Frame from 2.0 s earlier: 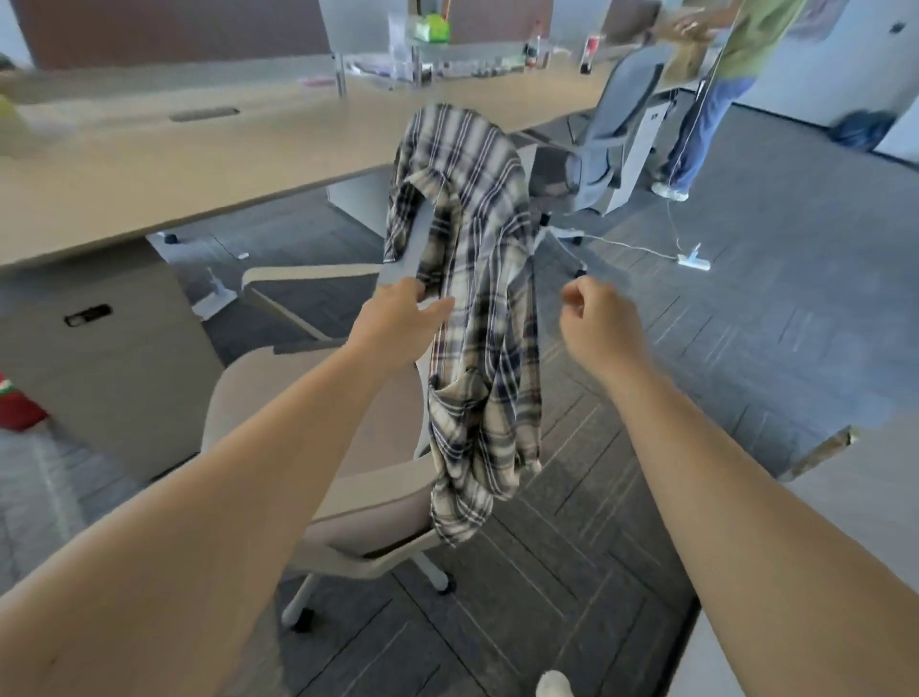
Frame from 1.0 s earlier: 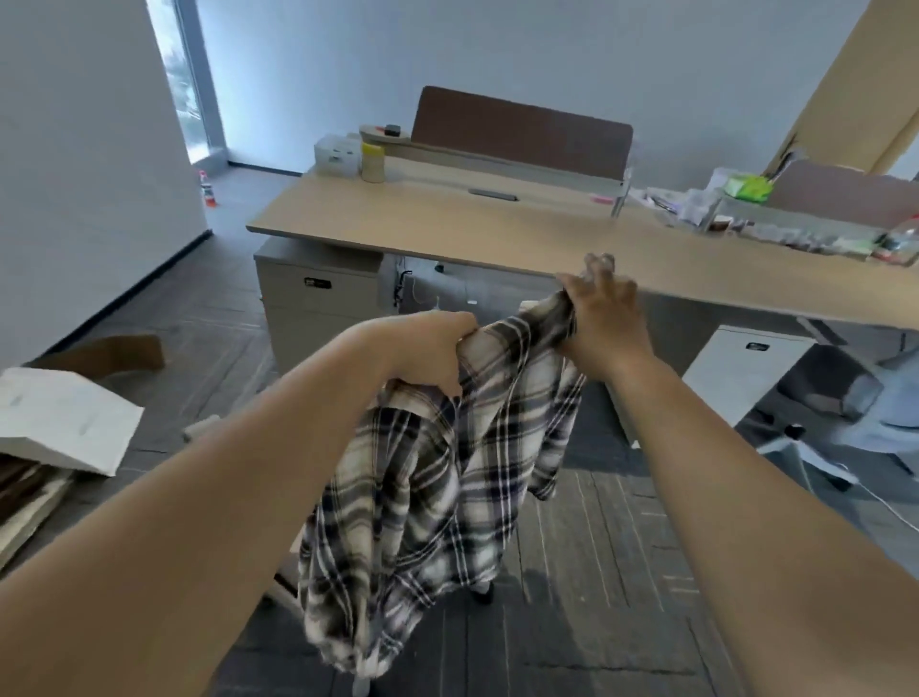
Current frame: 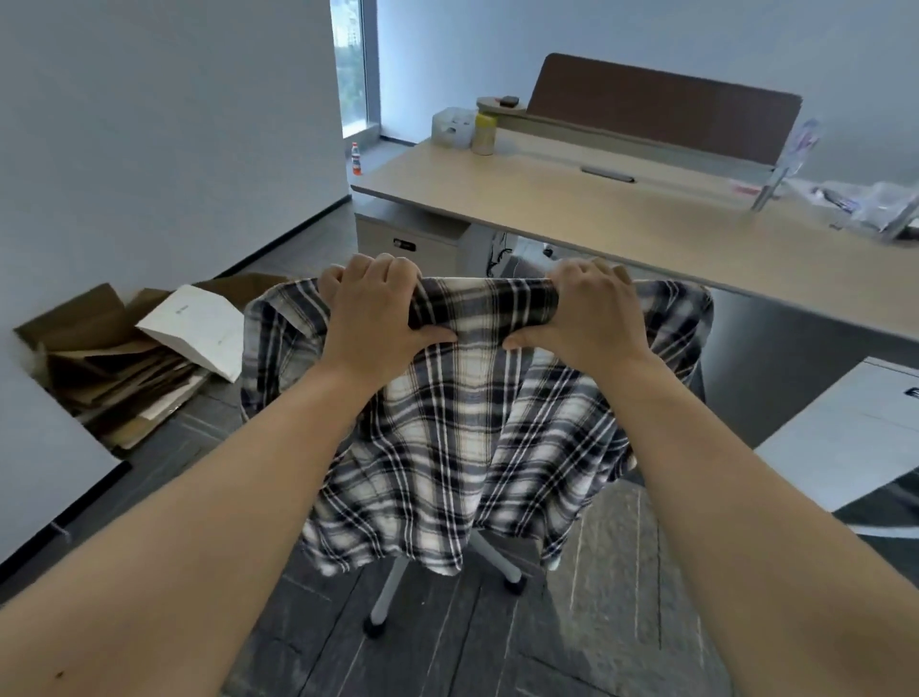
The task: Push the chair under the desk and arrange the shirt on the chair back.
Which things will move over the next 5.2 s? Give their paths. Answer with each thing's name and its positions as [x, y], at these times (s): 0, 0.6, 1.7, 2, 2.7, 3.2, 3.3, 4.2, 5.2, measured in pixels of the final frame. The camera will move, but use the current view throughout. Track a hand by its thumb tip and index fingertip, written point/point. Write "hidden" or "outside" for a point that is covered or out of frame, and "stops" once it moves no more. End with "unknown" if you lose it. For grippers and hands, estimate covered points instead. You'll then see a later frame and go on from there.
office chair draped with plaid shirt: [467, 417] [518, 404] [641, 280] [641, 258] [632, 225] [590, 328] [590, 328] [590, 328] hidden
left hand: [456, 327]/[406, 278] [514, 302]/[488, 247] [613, 211]/[592, 181] [625, 197]/[602, 171] [606, 174]/[591, 148] [543, 200]/[525, 185] [503, 205]/[486, 196] [261, 155]/[252, 155] [293, 83]/[291, 86]
right hand: [495, 335]/[545, 283] [575, 332]/[624, 282] [657, 223]/[689, 198] [669, 208]/[693, 185] [651, 180]/[671, 156] [584, 174]/[585, 161] [541, 176]/[540, 171] [305, 143]/[306, 148] [326, 87]/[331, 91]

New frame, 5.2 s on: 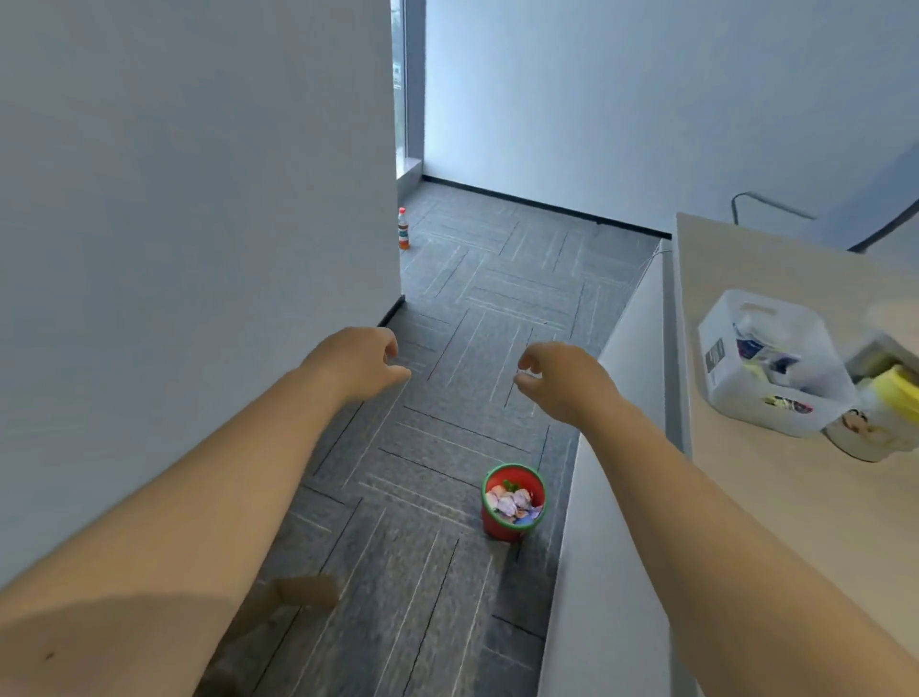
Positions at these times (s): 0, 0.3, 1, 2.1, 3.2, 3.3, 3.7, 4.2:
grey-blue office chair: [869, 223] [869, 223] [869, 223] [869, 223] [773, 254] [768, 253] [773, 232] [780, 208]
left hand: [410, 365]/[395, 350] [470, 250]/[463, 241] [526, 132]/[524, 130] [679, 111]/[681, 114] [747, 180]/[750, 186] [748, 179]/[751, 185] [753, 157]/[758, 165] [807, 119]/[820, 125]
right hand: [515, 369]/[518, 359] [536, 265]/[540, 264] [565, 139]/[567, 146] [708, 120]/[708, 129] [759, 200]/[767, 210] [752, 199]/[763, 208] [743, 175]/[749, 183] [835, 101]/[823, 96]

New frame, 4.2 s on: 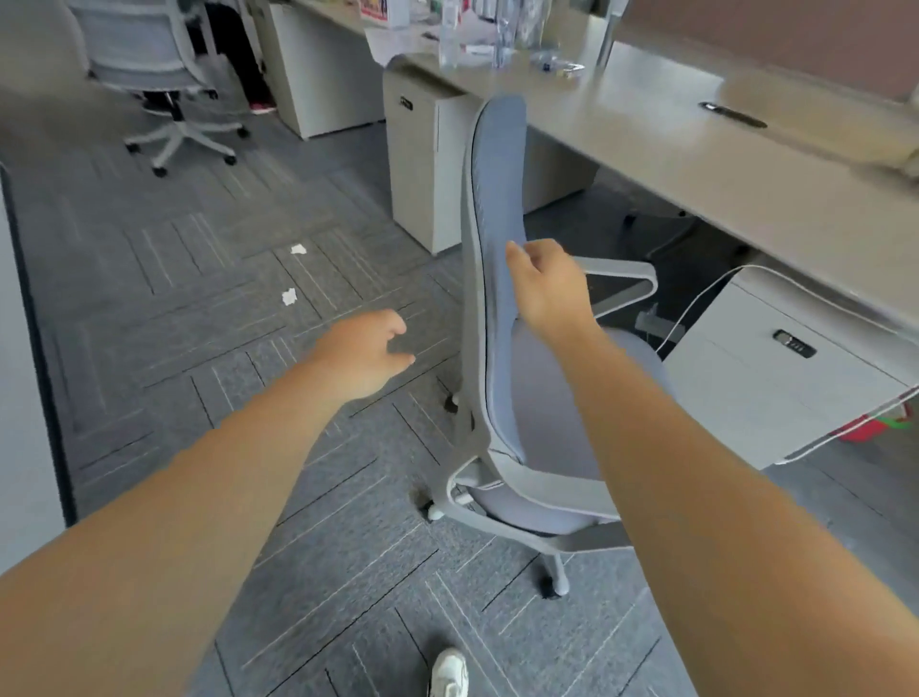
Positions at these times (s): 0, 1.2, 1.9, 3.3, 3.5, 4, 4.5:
grey-blue office chair: [531, 366] [511, 383] [466, 380] [522, 235] [536, 222] [559, 200] [577, 195]
left hand: [412, 353]/[402, 324] [444, 253]/[453, 218] [399, 299]/[397, 233] [506, 121]/[505, 68] [525, 108]/[526, 59] [553, 88]/[556, 42] [580, 86]/[582, 42]
right hand: [507, 243]/[525, 266] [487, 325]/[501, 303] [490, 332]/[530, 286] [544, 129]/[574, 107] [562, 115]/[589, 98] [584, 95]/[609, 80] [614, 93]/[640, 75]

